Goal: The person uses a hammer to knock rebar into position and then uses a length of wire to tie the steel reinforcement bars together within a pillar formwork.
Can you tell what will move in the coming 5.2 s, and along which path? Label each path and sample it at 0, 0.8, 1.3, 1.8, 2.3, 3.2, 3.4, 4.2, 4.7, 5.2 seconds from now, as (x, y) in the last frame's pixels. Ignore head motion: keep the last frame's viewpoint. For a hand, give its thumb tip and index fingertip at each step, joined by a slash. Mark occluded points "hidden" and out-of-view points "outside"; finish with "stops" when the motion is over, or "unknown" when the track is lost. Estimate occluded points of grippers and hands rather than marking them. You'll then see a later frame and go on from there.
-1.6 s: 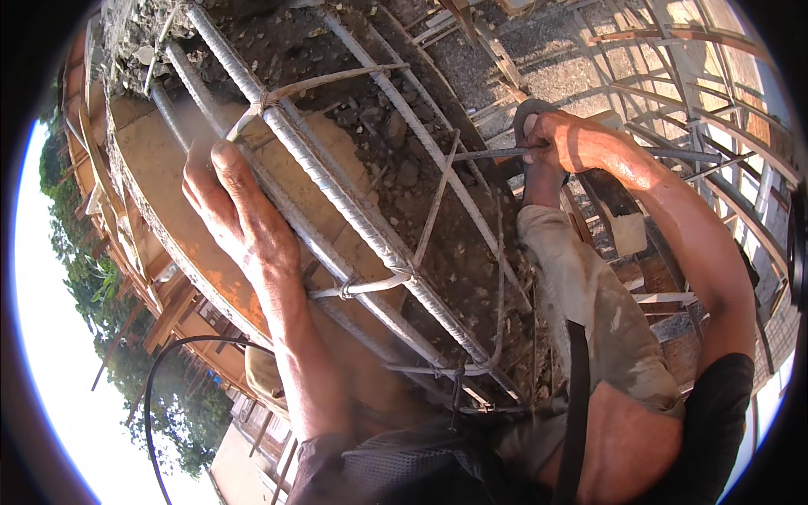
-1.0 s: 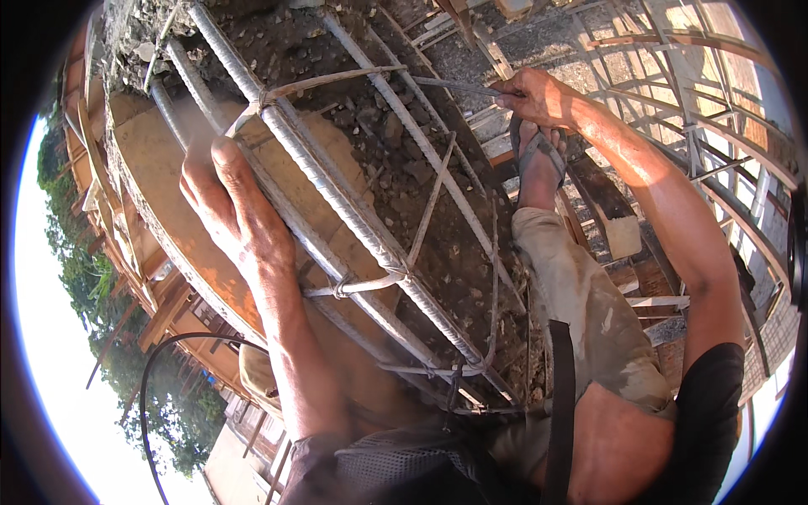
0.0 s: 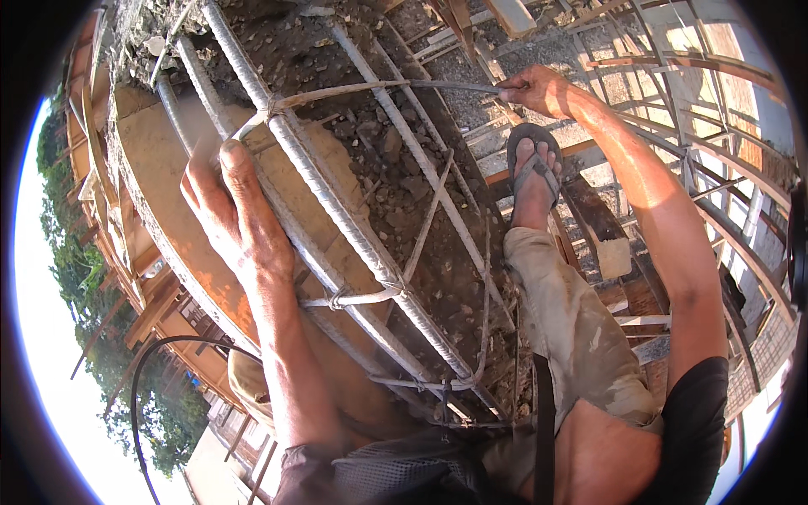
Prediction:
short pointed rebar rod: (530, 93) (578, 111) (572, 107) (584, 166) (562, 181) (563, 180) (560, 156) (552, 158) (560, 183) (561, 169)
left hand: (227, 147)/(211, 136) (225, 148)/(212, 136) (222, 148)/(208, 136) (226, 142)/(216, 135) (225, 138)/(224, 138) (228, 140)/(214, 137) (209, 152)/(209, 142) (209, 162)/(198, 136) (211, 173)/(193, 139) (208, 167)/(192, 144)
right hand: (509, 100)/(508, 92) (567, 121)/(562, 112) (559, 111)/(564, 104) (552, 187)/(555, 176) (521, 199)/(521, 186) (537, 197)/(540, 187) (526, 173)/(531, 158) (500, 192)/(505, 179) (516, 195)/(525, 183) (553, 189)/(568, 173)

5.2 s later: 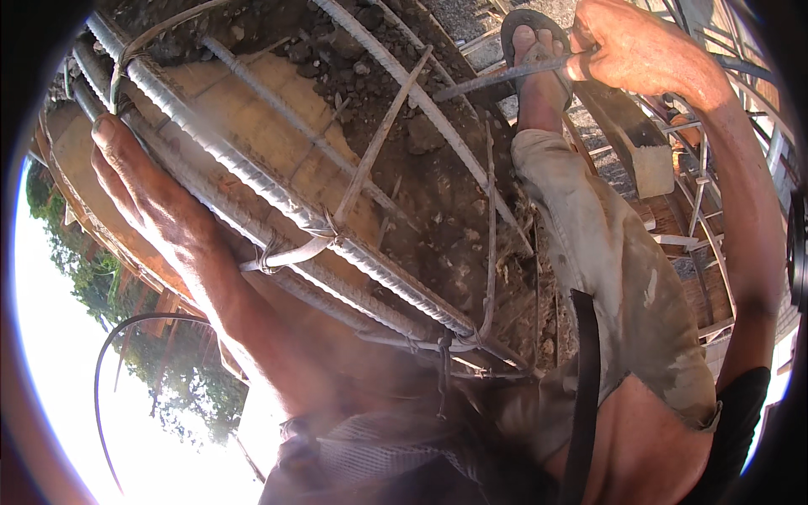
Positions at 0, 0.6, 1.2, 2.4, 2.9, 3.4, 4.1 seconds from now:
short pointed rebar rod: (587, 58) (617, 78) (605, 61) (601, 79) (620, 68) (606, 31) (95, 147)
left hand: (120, 133)/(116, 115) (117, 113)/(127, 102) (114, 107)/(135, 98) stops
right hand: (578, 83)/(596, 65) (576, 90)/(600, 72) (549, 76)/(558, 58) (524, 87)/(540, 72) (580, 75)/(587, 57) (573, 39)/(580, 23) (196, 74)/outside

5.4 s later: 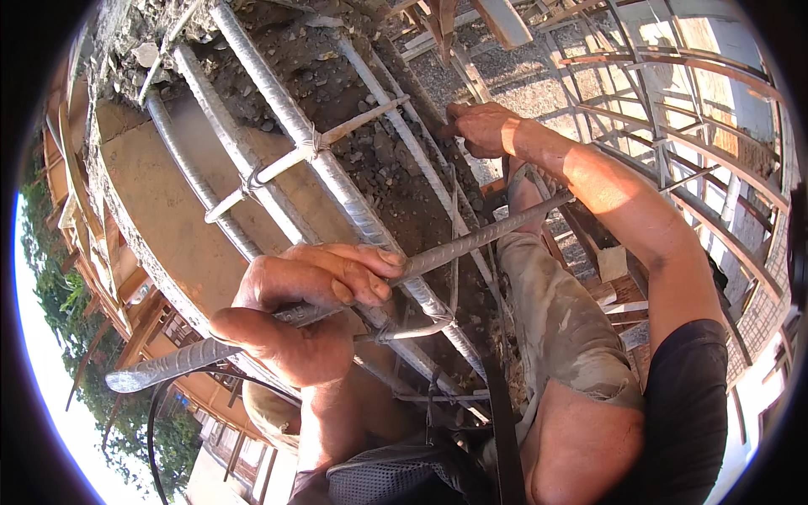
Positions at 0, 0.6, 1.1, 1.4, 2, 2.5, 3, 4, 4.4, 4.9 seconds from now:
short pointed rebar rod: (366, 283) (356, 277) (364, 275) (355, 278) (355, 278) (356, 281) (363, 278) (365, 276) (346, 284) (329, 293)
left hand: (198, 334)/(330, 300) (188, 328)/(320, 293) (187, 336)/(322, 297) (188, 352)/(317, 291) (192, 354)/(323, 287) (185, 343)/(320, 294) (193, 353)/(326, 291) (187, 329)/(318, 282) (197, 345)/(329, 280) (196, 358)/(338, 289)
right hand: (476, 137)/(446, 133) (452, 161)/(428, 128) (428, 141)/(408, 105) (426, 153)/(414, 121) (442, 147)/(438, 117) (442, 183)/(433, 156) (434, 172)/(425, 156) (415, 184)/(376, 146) (400, 186)/(364, 162) (374, 180)/(348, 151)

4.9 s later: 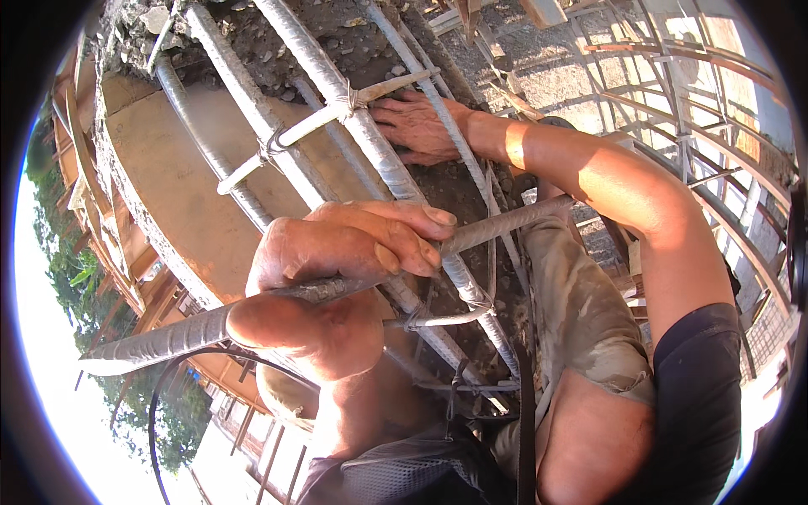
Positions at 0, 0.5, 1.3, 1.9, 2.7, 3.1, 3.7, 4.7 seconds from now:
short pointed rebar rod: (360, 278) (364, 273) (349, 276) (635, 117) (630, 107) (601, 125) (599, 142) (587, 126)
left hand: (206, 353)/(369, 273) (205, 338)/(367, 264) (219, 329)/(375, 253) (202, 233)/(245, 162) (213, 196)/(254, 164) (211, 196)/(256, 168) (213, 185)/(255, 157) (221, 180)/(247, 148)
right hand: (399, 156)/(372, 126) (421, 173)/(406, 147) (433, 184)/(432, 111) (642, 129)/(633, 114) (615, 116)/(611, 108) (574, 134)/(577, 121) (576, 145)/(581, 139) (560, 130)/(576, 132)

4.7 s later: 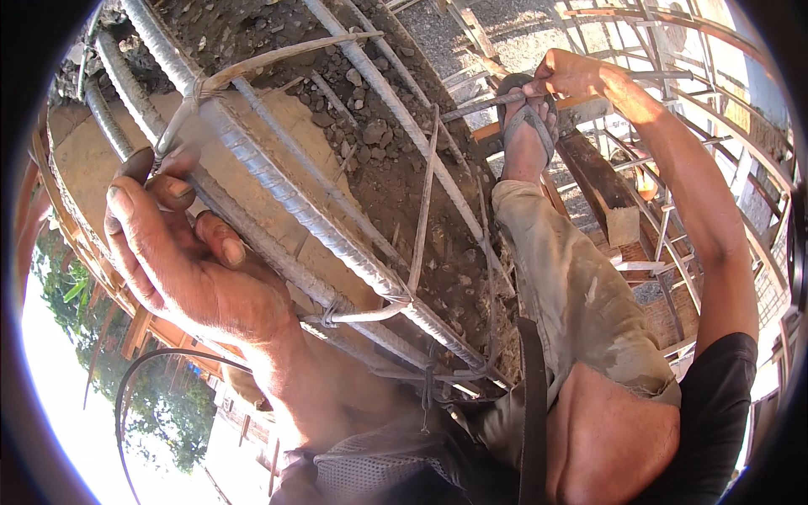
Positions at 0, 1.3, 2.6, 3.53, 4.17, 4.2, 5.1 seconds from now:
short pointed rebar rod: (562, 85) (540, 137) (524, 140) (544, 112) (533, 10) (531, 16) (560, 52)
left hand: (119, 195)/(153, 152) (116, 195)/(142, 139) (115, 197)/(142, 142) (121, 196)/(153, 153) (121, 194)/(157, 151) (122, 193)/(158, 151) (117, 195)/(151, 156)
right hand: (530, 90)/(550, 92) (495, 157)/(520, 142) (467, 160)/(495, 146) (513, 122)/(535, 115) (502, 18)/(505, 8) (502, 24)/(506, 16) (538, 64)/(556, 67)

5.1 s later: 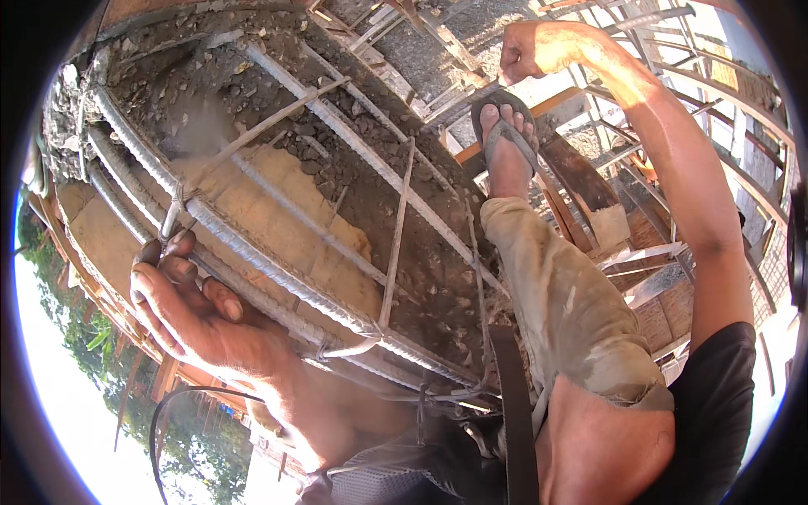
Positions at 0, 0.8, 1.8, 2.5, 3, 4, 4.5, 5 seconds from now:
short pointed rebar rod: (537, 61) (489, 46) (511, 46) (555, 82) (567, 91) (551, 102) (539, 105) (538, 91)
right hand: (515, 77)/(535, 77) (471, 56)/(474, 54) (511, 60)/(511, 58) (532, 91)/(519, 82) (542, 115)/(537, 105) (524, 121)/(521, 111) (513, 117)/(519, 109) (509, 100)/(517, 96)

